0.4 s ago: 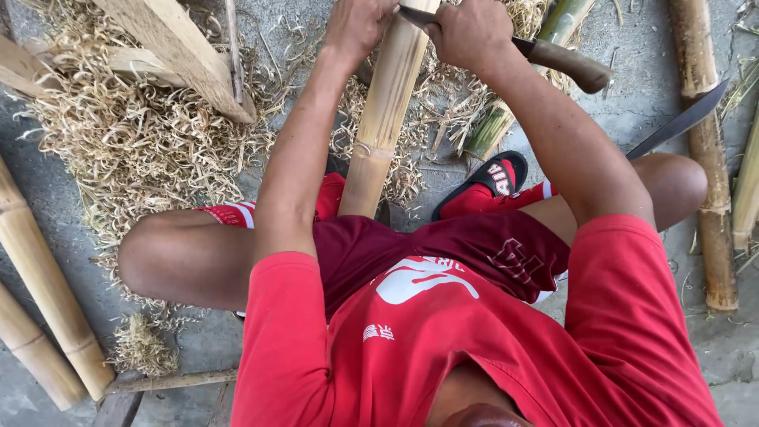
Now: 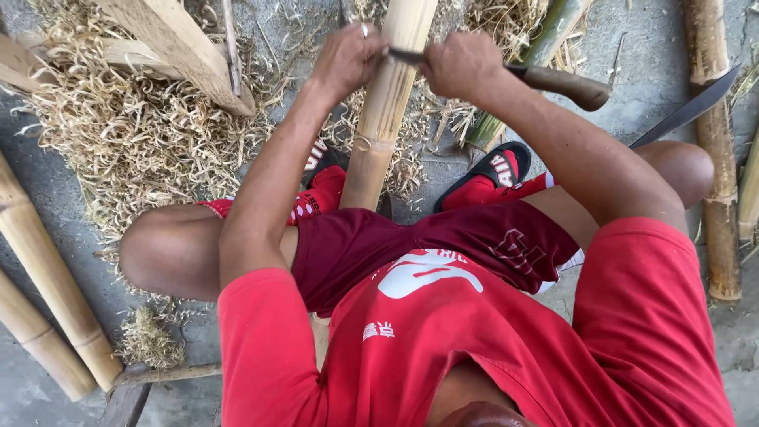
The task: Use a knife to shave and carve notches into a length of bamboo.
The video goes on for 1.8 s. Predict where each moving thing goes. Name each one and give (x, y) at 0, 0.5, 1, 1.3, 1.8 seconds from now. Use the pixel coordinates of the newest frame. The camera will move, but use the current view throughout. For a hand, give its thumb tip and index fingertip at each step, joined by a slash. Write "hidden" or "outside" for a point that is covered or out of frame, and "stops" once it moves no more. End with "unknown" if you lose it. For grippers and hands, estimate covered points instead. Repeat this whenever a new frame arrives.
knife with wooden handle: (498, 71) (502, 40) (499, 54) (489, 77) (473, 115)
left hand: (381, 48)/(384, 46) (385, 15)/(388, 11) (382, 15)/(390, 10) (385, 39)/(382, 42) (370, 87)/(368, 89)
right hand: (420, 61)/(446, 64) (420, 32)/(444, 30) (424, 36)/(443, 37) (418, 57)/(439, 58) (405, 104)/(424, 104)

